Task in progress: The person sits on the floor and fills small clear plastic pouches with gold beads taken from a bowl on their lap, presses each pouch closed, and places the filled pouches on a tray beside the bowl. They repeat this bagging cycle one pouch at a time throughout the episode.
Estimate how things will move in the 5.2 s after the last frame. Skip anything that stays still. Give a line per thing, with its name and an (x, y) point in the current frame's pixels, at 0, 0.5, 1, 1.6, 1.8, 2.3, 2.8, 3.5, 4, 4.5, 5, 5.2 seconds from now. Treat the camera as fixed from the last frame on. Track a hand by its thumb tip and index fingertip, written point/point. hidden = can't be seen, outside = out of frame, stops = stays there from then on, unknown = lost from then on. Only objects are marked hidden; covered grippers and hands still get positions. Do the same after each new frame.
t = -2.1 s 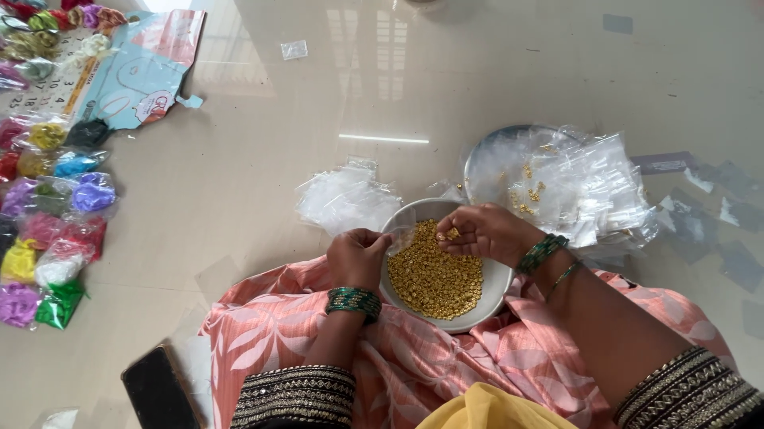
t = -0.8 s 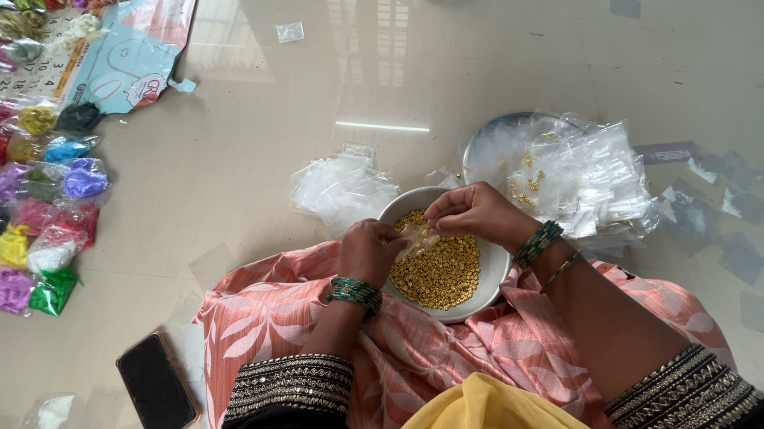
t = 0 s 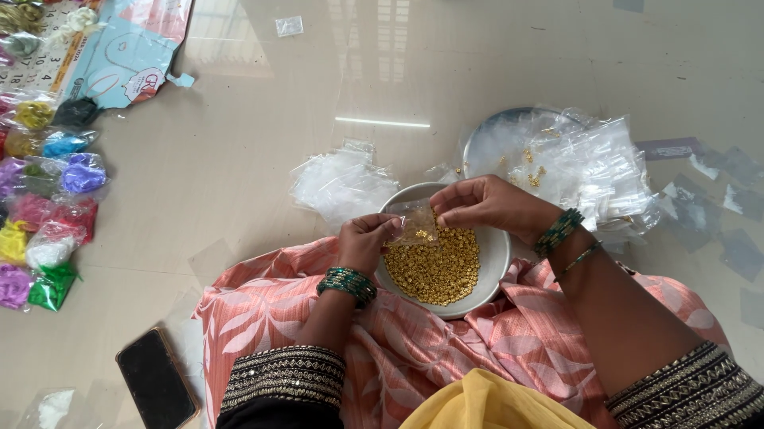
small clear plastic pouch: (415, 223) (488, 195) (535, 194) hidden hidden hidden hidden hidden hidden hidden hidden hidden
small clear plastic pouch: hidden hidden hidden hidden hidden hidden hidden (412, 217) (410, 227) (406, 217) (408, 234) (408, 231)
pinch of gold beads: (423, 235) (482, 203) hidden hidden hidden hidden hidden hidden hidden hidden hidden hidden
left hand: (397, 218)/(400, 221) (401, 237)/(400, 235) (345, 203)/(346, 201) (369, 213)/(365, 207) (346, 198)/(345, 202) (328, 196)/(329, 198) (326, 202)/(328, 204) (387, 226)/(390, 221) (395, 235)/(390, 232) (392, 234)/(388, 230) (398, 242)/(391, 238) (399, 242)/(394, 237)
right hand: (445, 222)/(432, 209) (506, 182)/(502, 180) (554, 166)/(554, 164) (525, 164)/(522, 164) (518, 166)/(516, 167) (493, 181)/(492, 177) (472, 199)/(467, 189) (419, 236)/(412, 194) (444, 200)/(432, 198) (432, 254)/(429, 248) (430, 222)/(421, 218) (431, 225)/(423, 221)

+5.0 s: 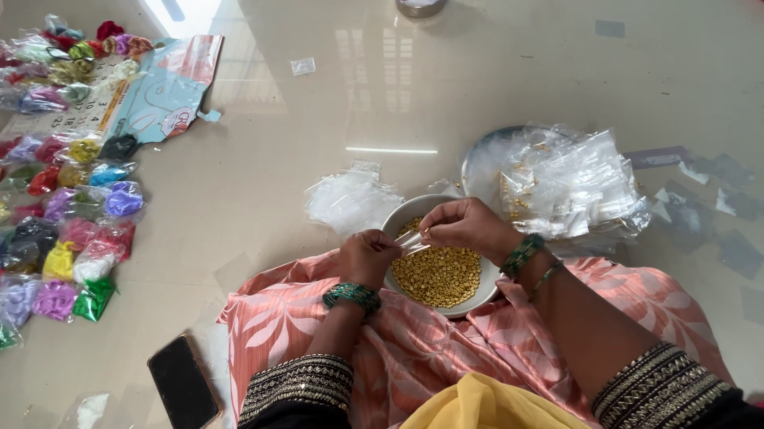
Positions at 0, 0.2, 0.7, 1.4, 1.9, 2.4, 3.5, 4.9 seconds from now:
small clear plastic pouch: (411, 243) (411, 240) (416, 242) (411, 239) (415, 237) (411, 238) (407, 235) (413, 222)
pinch of gold beads: (426, 232) (425, 234) (430, 229) (429, 238) (426, 254) (418, 257) (403, 243) (401, 230)
left hand: (402, 251)/(395, 247) (403, 251)/(398, 247) (406, 253)/(400, 247) (403, 244)/(397, 243) (390, 231)/(392, 233) (385, 226)/(392, 232) (398, 241)/(398, 242) (410, 244)/(413, 249)
right hand: (431, 230)/(423, 227) (432, 233)/(425, 230) (438, 226)/(429, 223) (438, 233)/(430, 220) (455, 201)/(451, 190) (438, 210)/(427, 214) (421, 220)/(413, 222) (419, 231)/(417, 228)

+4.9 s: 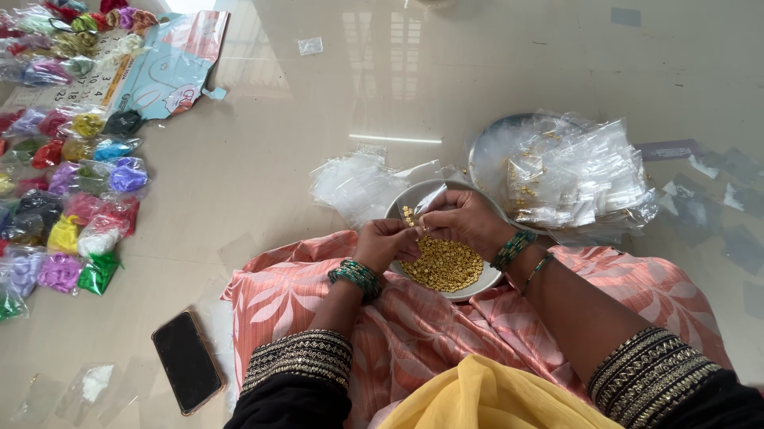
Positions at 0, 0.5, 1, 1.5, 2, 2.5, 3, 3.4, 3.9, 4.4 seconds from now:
right hand: (427, 216)/(425, 212) (442, 211)/(443, 206) (432, 220)/(431, 217) (444, 214)/(443, 210) (438, 213)/(435, 211) (438, 213)/(436, 211) (435, 215)/(433, 214) (429, 224)/(421, 223) (427, 226)/(421, 227) (426, 226)/(420, 229)

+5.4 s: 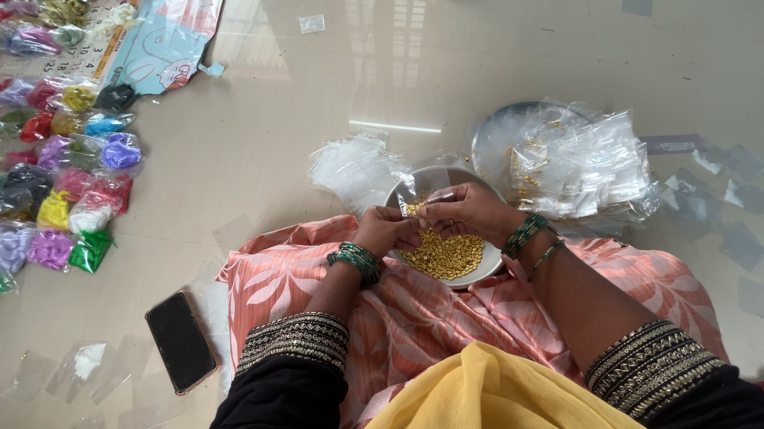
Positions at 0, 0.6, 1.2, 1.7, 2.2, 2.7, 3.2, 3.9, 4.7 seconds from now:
small clear plastic pouch: (425, 194) (426, 194) (431, 195) (431, 195) (434, 198) (434, 193) (432, 199) (429, 199) (434, 209)
pinch of gold beads: (414, 209) (414, 211) hidden hidden hidden (427, 223) hidden hidden hidden
left hand: (418, 220)/(421, 223) (420, 221)/(423, 226) (414, 211)/(415, 209) (417, 216)/(419, 219) (419, 217)/(421, 222) (421, 213)/(424, 214) (419, 219)/(420, 222) (418, 219)/(419, 220) (412, 206)/(411, 210)
right hand: (427, 209)/(423, 217) (429, 208)/(423, 210) (430, 209)/(432, 210) (425, 215)/(426, 210) (423, 220)/(433, 219) (427, 211)/(428, 211) (421, 220)/(432, 219) (422, 221)/(432, 220) (464, 174)/(448, 187)

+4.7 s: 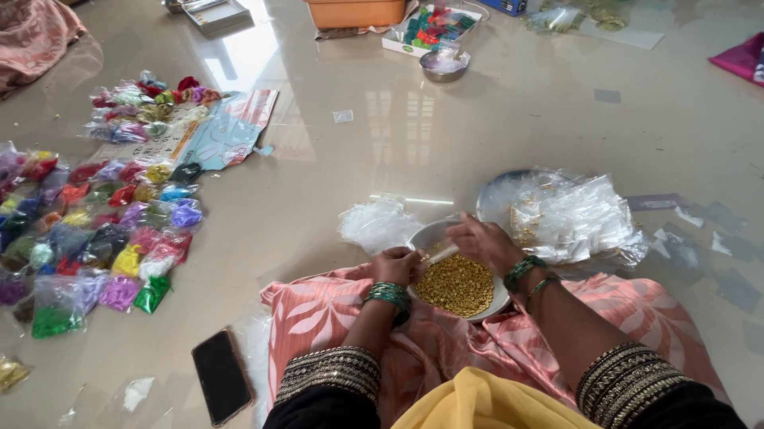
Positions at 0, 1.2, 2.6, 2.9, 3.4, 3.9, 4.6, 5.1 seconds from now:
small clear plastic pouch: hidden hidden hidden (418, 228) (420, 239) (434, 258) (423, 242) (425, 239)
left hand: (419, 250)/(418, 253) (377, 226)/(374, 222) (372, 226)/(372, 221) (404, 227)/(401, 227) (420, 239)/(418, 250) (424, 259)/(423, 254) (412, 241)/(414, 238) (421, 245)/(414, 244)
right hand: (461, 219)/(448, 232) (524, 200)/(530, 194) (470, 216)/(466, 213) (441, 228)/(435, 228) (434, 236)/(427, 236) (439, 244)/(437, 242) (447, 299)/(443, 297) (449, 299)/(445, 297)

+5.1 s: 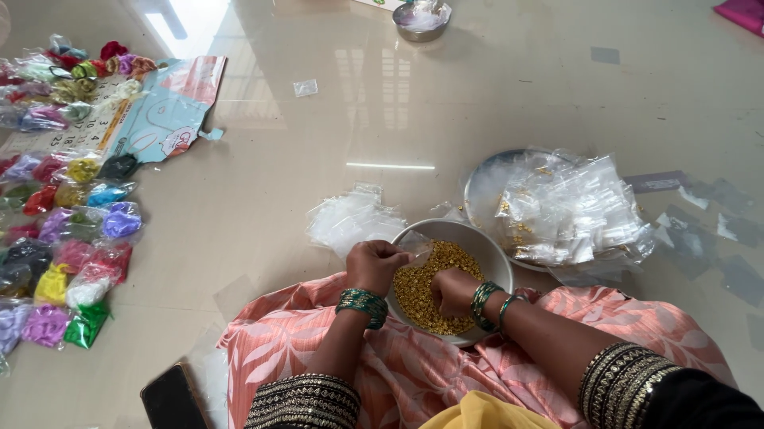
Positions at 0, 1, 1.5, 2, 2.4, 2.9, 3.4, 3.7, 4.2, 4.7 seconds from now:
small clear plastic pouch: (414, 249) (414, 248) (410, 247) (417, 247) (428, 249) (427, 250) (434, 261) (434, 261) (432, 258) (425, 247)
pinch of gold beads: hidden hidden hidden (448, 238) (445, 232) (446, 243) (447, 253) (435, 267) (434, 265) (430, 262)
left hand: (410, 256)/(402, 255) (405, 255)/(399, 254) (405, 254)/(398, 255) (408, 255)/(403, 254) (413, 260)/(410, 257) (415, 259)/(411, 257) (424, 268)/(418, 263) (424, 270)/(417, 265) (421, 266)/(417, 261) (413, 247)/(412, 249)
right hand: (444, 311)/(440, 308) (465, 259)/(457, 261) (459, 269)/(453, 267) (456, 233)/(440, 235) (449, 230)/(439, 229) (450, 245)/(438, 246) (453, 252)/(436, 252) (447, 255)/(433, 252) (447, 243)/(437, 242) (468, 219)/(458, 219)

